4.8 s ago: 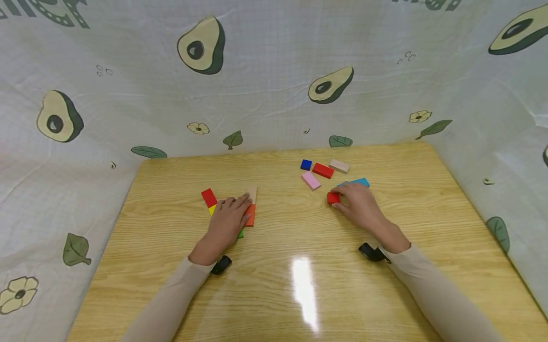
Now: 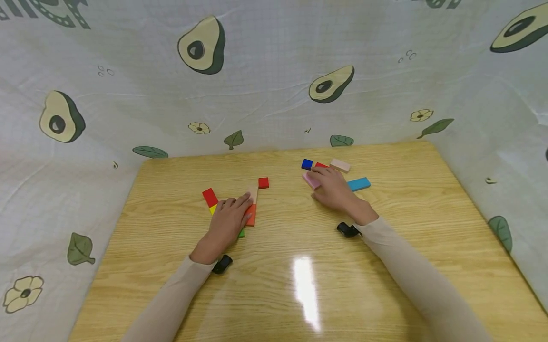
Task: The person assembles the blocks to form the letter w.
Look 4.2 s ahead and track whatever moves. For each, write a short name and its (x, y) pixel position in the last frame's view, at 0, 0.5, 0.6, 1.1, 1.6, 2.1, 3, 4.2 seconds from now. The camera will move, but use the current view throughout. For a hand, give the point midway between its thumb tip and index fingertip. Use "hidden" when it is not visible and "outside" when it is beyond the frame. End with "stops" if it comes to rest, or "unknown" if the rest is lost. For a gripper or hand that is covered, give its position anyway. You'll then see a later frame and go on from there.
pink rectangular block: (311, 181) (311, 181) (310, 180) (311, 184) (310, 187) (295, 192) (274, 195) (274, 194)
right hand: (312, 184) (313, 183) (314, 183) (310, 186) (309, 190) (293, 194) (272, 197) (301, 190)

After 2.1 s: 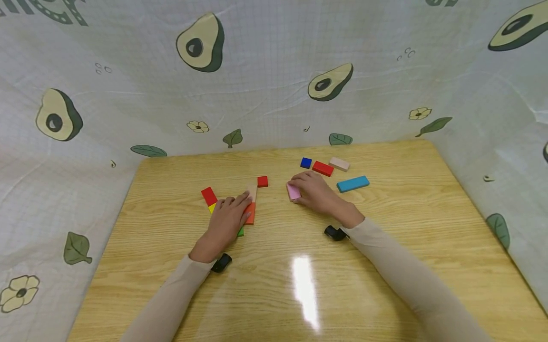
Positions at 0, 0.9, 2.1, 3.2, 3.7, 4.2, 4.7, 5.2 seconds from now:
pink rectangular block: (294, 191) (273, 194) stops
right hand: (292, 193) (271, 196) (300, 188) (329, 178) (327, 177) (326, 169) (323, 171) (318, 177)

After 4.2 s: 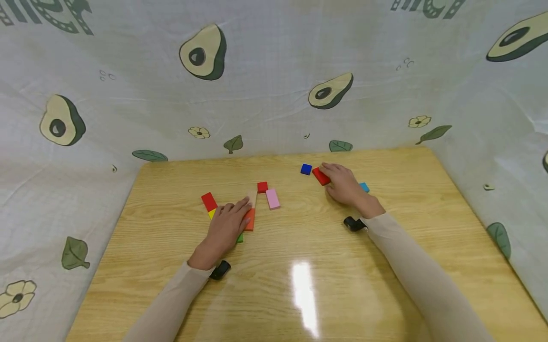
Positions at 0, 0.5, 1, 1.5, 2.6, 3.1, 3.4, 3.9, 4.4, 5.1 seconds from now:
red rectangular block: (321, 176) (321, 177) (316, 183) (304, 197) (285, 223) (282, 221) stops
right hand: (327, 176) (323, 177) (318, 184) (306, 198) (286, 225) (283, 224) (282, 223) (281, 221) (284, 219) (301, 207)

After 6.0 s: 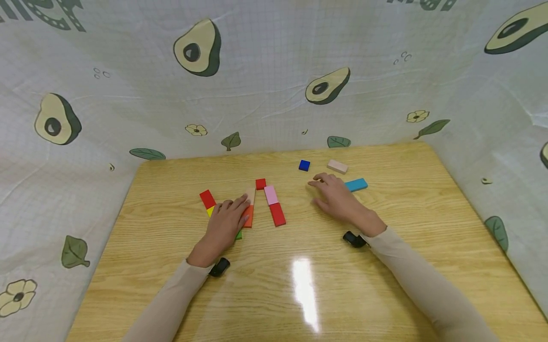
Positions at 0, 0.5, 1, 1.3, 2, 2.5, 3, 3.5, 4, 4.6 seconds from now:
small dark blue square block: (304, 165) (304, 165) (304, 165) (304, 165) (303, 166) (302, 174) (296, 197) (294, 218) (293, 226) (292, 227)
right hand: (313, 192) (314, 178) (312, 170) (308, 168) (304, 167) (304, 174) (298, 199) (295, 221) (294, 229) (296, 226)

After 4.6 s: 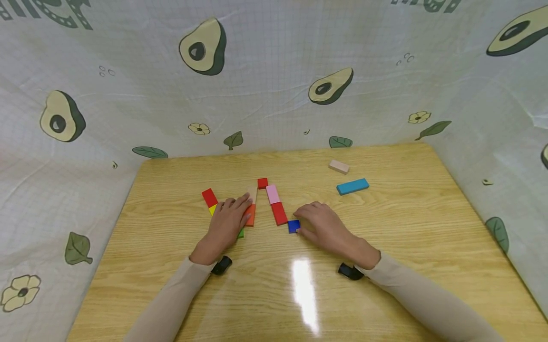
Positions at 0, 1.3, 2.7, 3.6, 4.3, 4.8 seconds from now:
long light blue block: (353, 186) (351, 186) (315, 200) (304, 204) stops
right hand: (298, 225) (353, 187) (314, 203) (303, 208) (305, 210) (324, 184)

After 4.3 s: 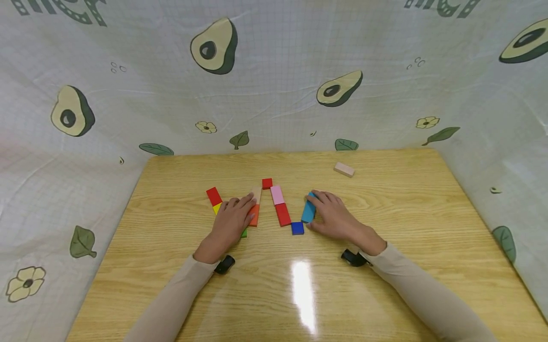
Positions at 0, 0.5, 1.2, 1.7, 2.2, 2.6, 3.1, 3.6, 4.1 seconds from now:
plain beige wooden block: (344, 169) (344, 169) (344, 169) (342, 170) (339, 171) (332, 175) (321, 182) (317, 184) (317, 184)
right hand: (309, 212) (330, 187) (350, 172) (346, 174) (342, 172) (334, 175) (322, 182) stops

